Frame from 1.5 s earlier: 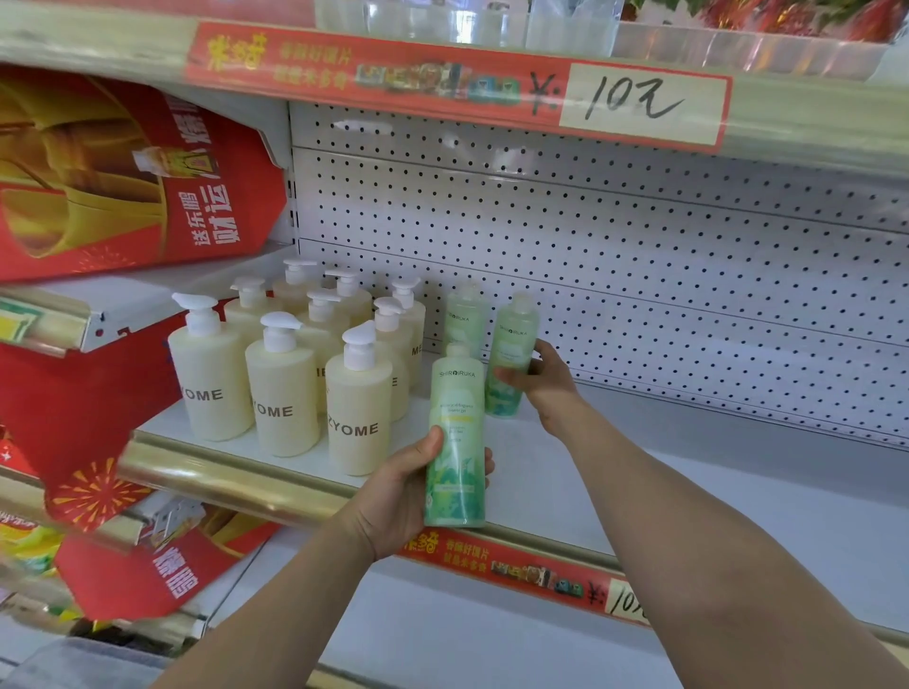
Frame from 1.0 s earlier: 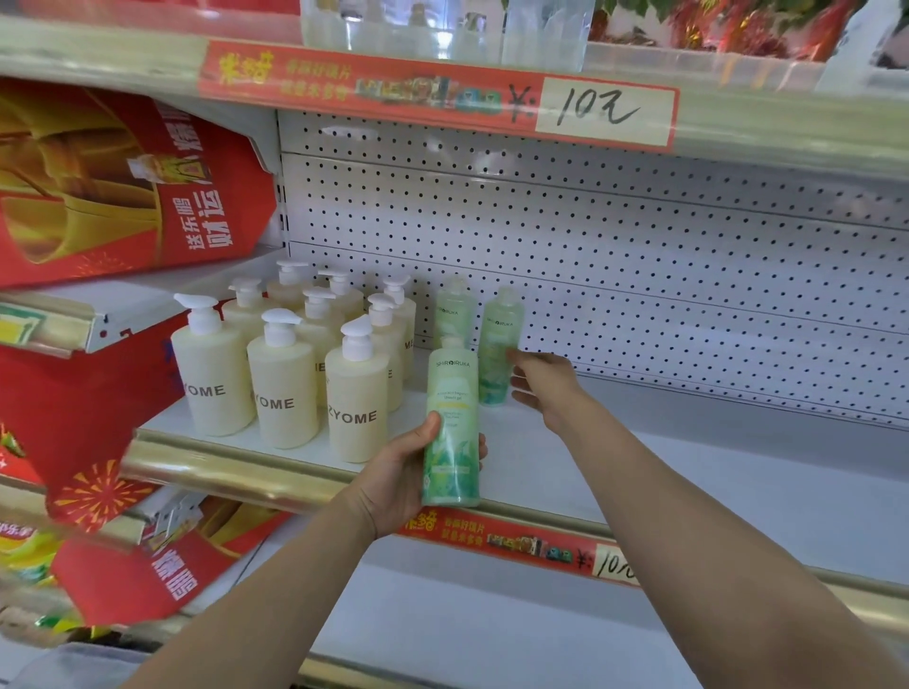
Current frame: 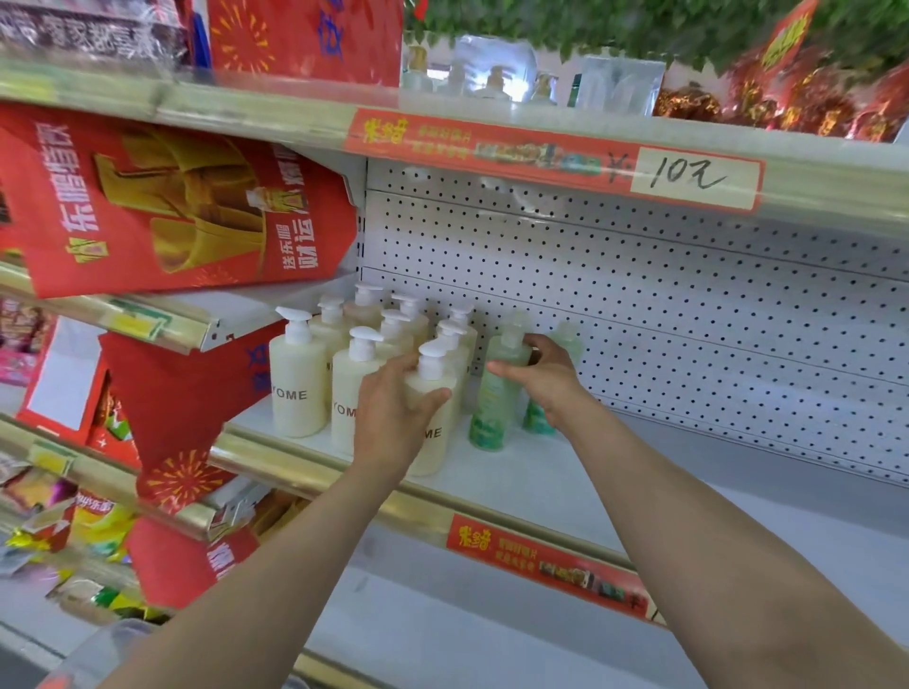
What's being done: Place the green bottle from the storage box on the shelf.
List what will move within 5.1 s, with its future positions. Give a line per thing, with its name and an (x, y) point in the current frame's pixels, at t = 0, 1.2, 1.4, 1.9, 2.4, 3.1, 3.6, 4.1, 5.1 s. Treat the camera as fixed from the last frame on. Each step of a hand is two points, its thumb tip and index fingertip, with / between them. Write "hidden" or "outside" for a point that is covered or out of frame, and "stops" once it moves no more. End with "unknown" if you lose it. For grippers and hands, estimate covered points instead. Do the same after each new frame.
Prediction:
green bottle: hidden outside outside outside outside outside outside outside (309, 502)
green bottle: hidden outside outside outside outside outside outside outside (182, 547)
left hand: (446, 388)/(415, 358) (257, 318)/(241, 271) (192, 358)/(181, 316) (115, 558)/(105, 531) outside outside outside outside (197, 552)/(260, 557)
right hand: (484, 365)/(514, 339) (335, 334)/(382, 275) (260, 370)/(319, 321) (185, 570)/(239, 543) outside outside outside outside (270, 506)/(322, 484)

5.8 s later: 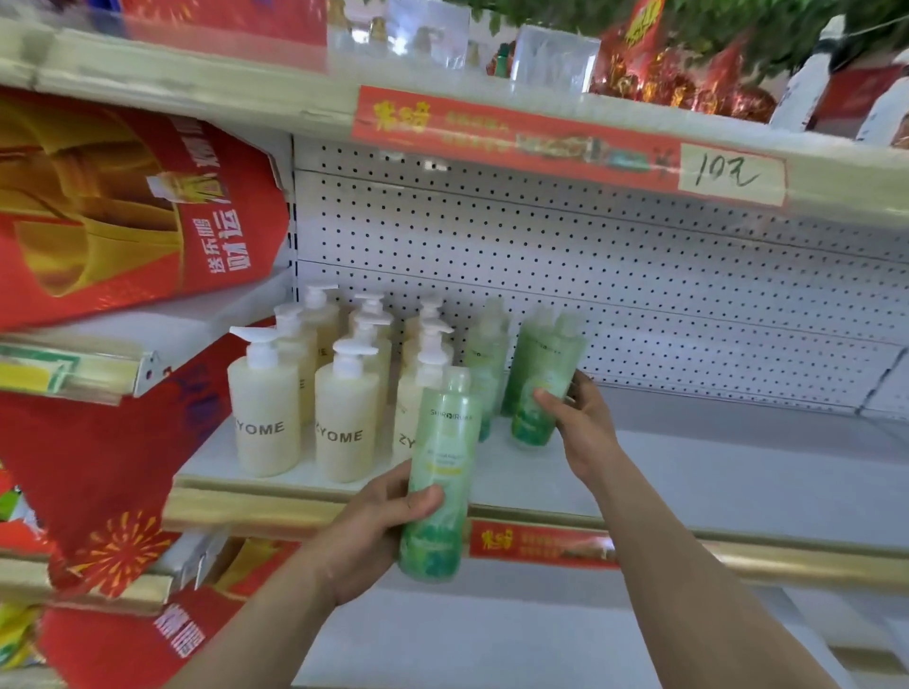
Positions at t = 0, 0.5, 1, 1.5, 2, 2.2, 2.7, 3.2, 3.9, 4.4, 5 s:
green bottle: (440, 476) (486, 462) (501, 479) (623, 398) (634, 352) (610, 362) (586, 368) (578, 370) stops
left hand: (453, 501)/(465, 473) (507, 478)/(506, 457) (513, 498)/(521, 479) (650, 408)/(610, 397) (578, 352)/(565, 339) (559, 359)/(564, 345) (551, 363)/(566, 345) (573, 366)/(571, 329) (295, 450)/(268, 406) (175, 680)/(155, 641) outside
right hand: (531, 395)/(553, 370) (529, 404)/(545, 381) (528, 400)/(549, 382) (624, 351)/(607, 344) (631, 326)/(628, 315) (604, 345)/(604, 328) (580, 356)/(577, 335) (595, 344)/(615, 318) (372, 456)/(413, 391) (245, 688)/(292, 629) outside

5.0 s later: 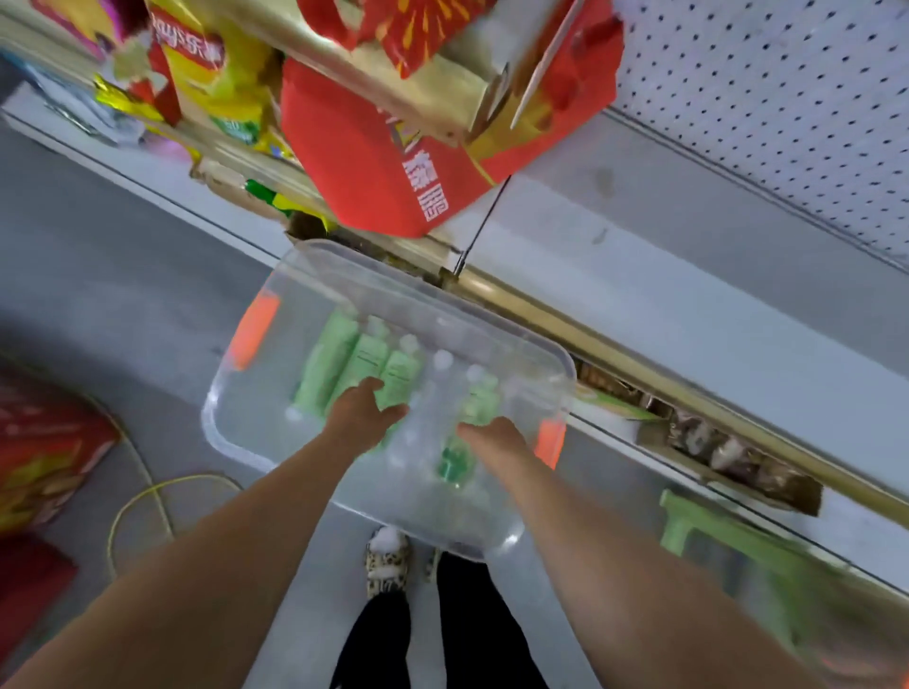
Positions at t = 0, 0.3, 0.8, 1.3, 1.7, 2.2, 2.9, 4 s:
green bottle: (470, 426) (465, 431) (460, 425) (528, 432) outside hidden hidden hidden
green bottle: (398, 378) (405, 380) (398, 400) (417, 433) outside hidden hidden hidden
left hand: (405, 408)/(377, 388) (409, 416)/(382, 383) (417, 415)/(386, 403) (406, 436)/(456, 442) unknown
right hand: (460, 429)/(475, 444) (443, 427)/(469, 438) (441, 417)/(462, 424) (514, 432)/(508, 410) unknown

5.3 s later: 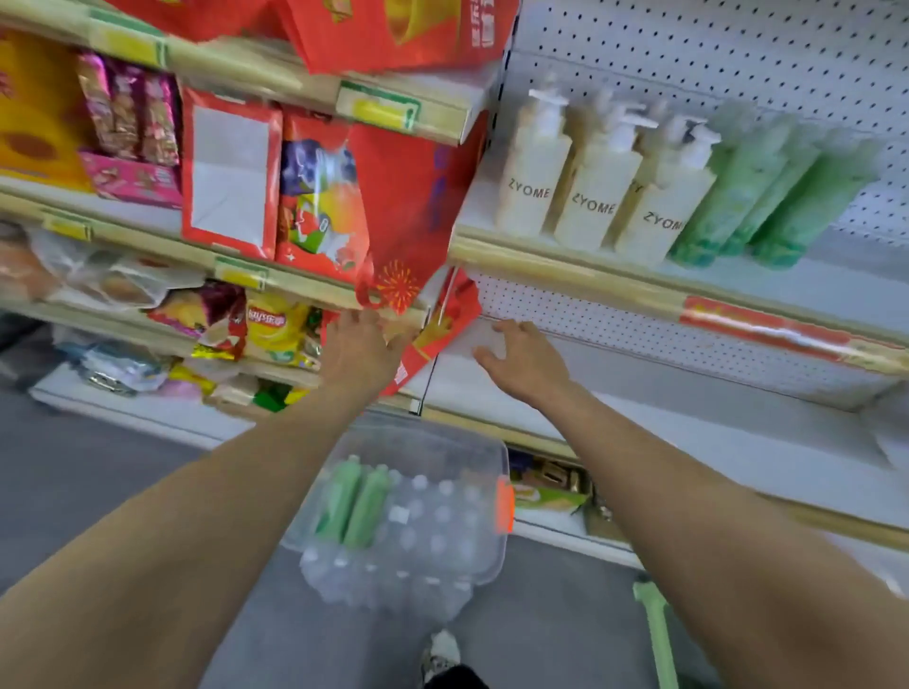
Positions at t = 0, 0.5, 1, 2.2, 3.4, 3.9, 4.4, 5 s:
green bottle: (368, 506) (368, 506) (376, 509) (550, 402) (820, 216) (784, 219) (803, 203) (803, 203)
green bottle: (338, 499) (338, 499) (352, 499) (485, 397) (758, 271) (783, 260) (907, 241) outside
left hand: (404, 332)/(372, 326) (352, 477)/(329, 480) (364, 494)/(344, 496) (491, 376)/(512, 409) (786, 265)/(744, 254) (797, 262)/(773, 250) outside/(854, 238) (889, 194)/(860, 159)
right hand: (476, 347)/(496, 325) (401, 474)/(412, 486) (366, 496)/(372, 508) (544, 381)/(529, 395) (809, 218)/(826, 195) (776, 227)/(789, 202) outside/(871, 193) outside

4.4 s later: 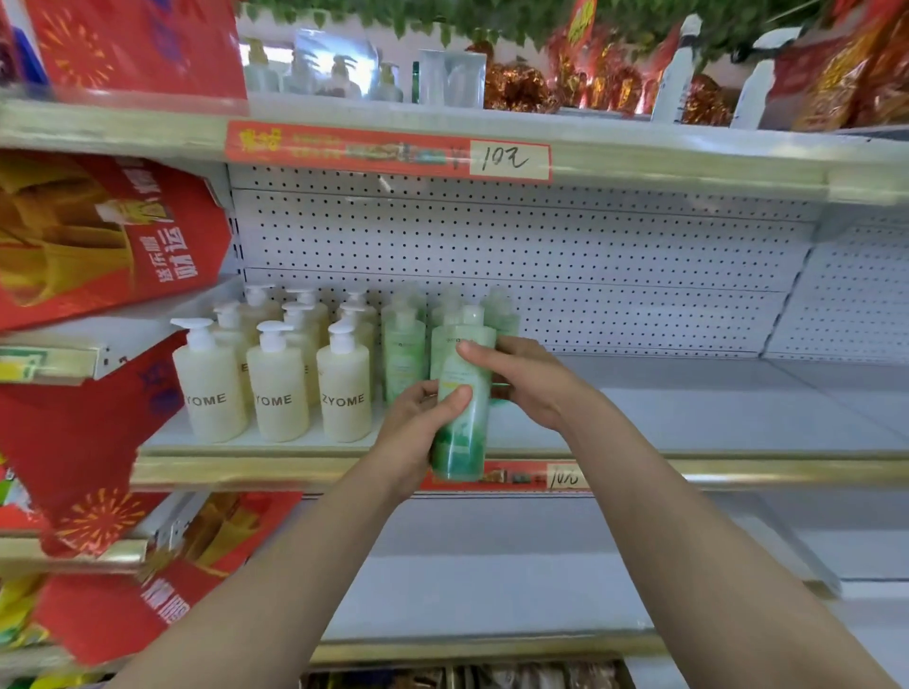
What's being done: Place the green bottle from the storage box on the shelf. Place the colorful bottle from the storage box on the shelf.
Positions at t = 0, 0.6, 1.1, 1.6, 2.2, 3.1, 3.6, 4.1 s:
green bottle: (463, 396) (510, 359) (505, 377) (505, 376) (506, 366) stops
left hand: (477, 393)/(461, 391) (480, 348)/(459, 323) (475, 361)/(464, 332) (479, 370)/(462, 332) (595, 424)/(556, 399) outside outside outside
right hand: (457, 349)/(454, 354) (505, 340)/(520, 310) (504, 365)/(510, 337) (508, 361)/(521, 340) (650, 434)/(662, 400) outside outside outside

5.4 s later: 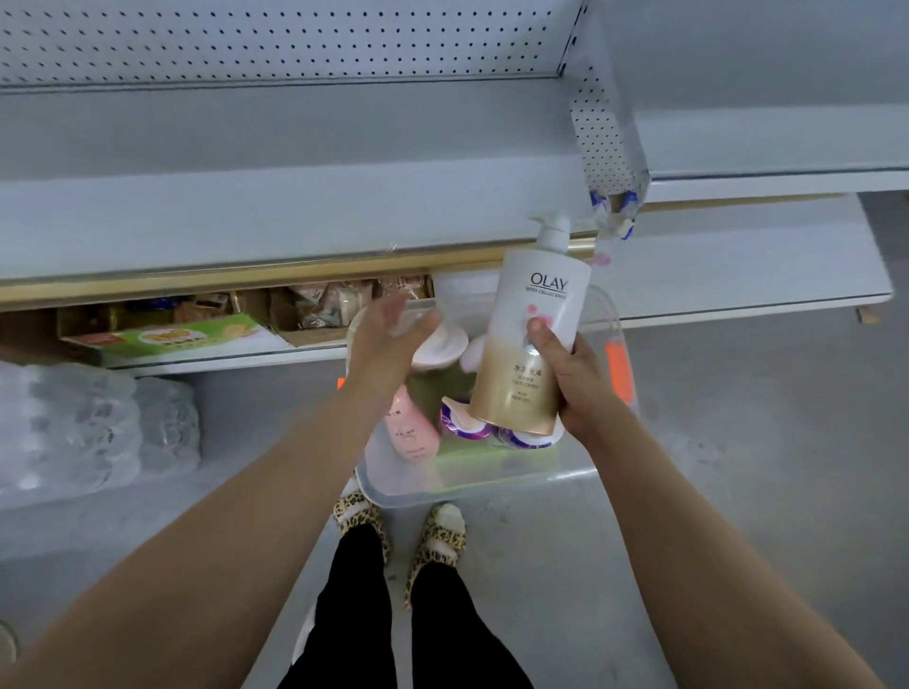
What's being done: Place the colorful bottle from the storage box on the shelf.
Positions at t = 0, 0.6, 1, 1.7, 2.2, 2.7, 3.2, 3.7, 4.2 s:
white and gold Olay pump bottle with pink flower: (531, 334) (544, 347) (548, 344) (546, 144) hidden hidden outside hidden hidden
white and gold Olay pump bottle with green leaf: (439, 342) (439, 348) (433, 341) (308, 260) outside outside hidden hidden hidden
left hand: (440, 313)/(411, 297) (449, 371)/(417, 320) (453, 364)/(419, 321) (250, 100)/(225, 109) unknown
right hand: (523, 324)/(523, 324) (545, 335)/(533, 341) (546, 332)/(538, 333) (570, 102)/(520, 121) unknown

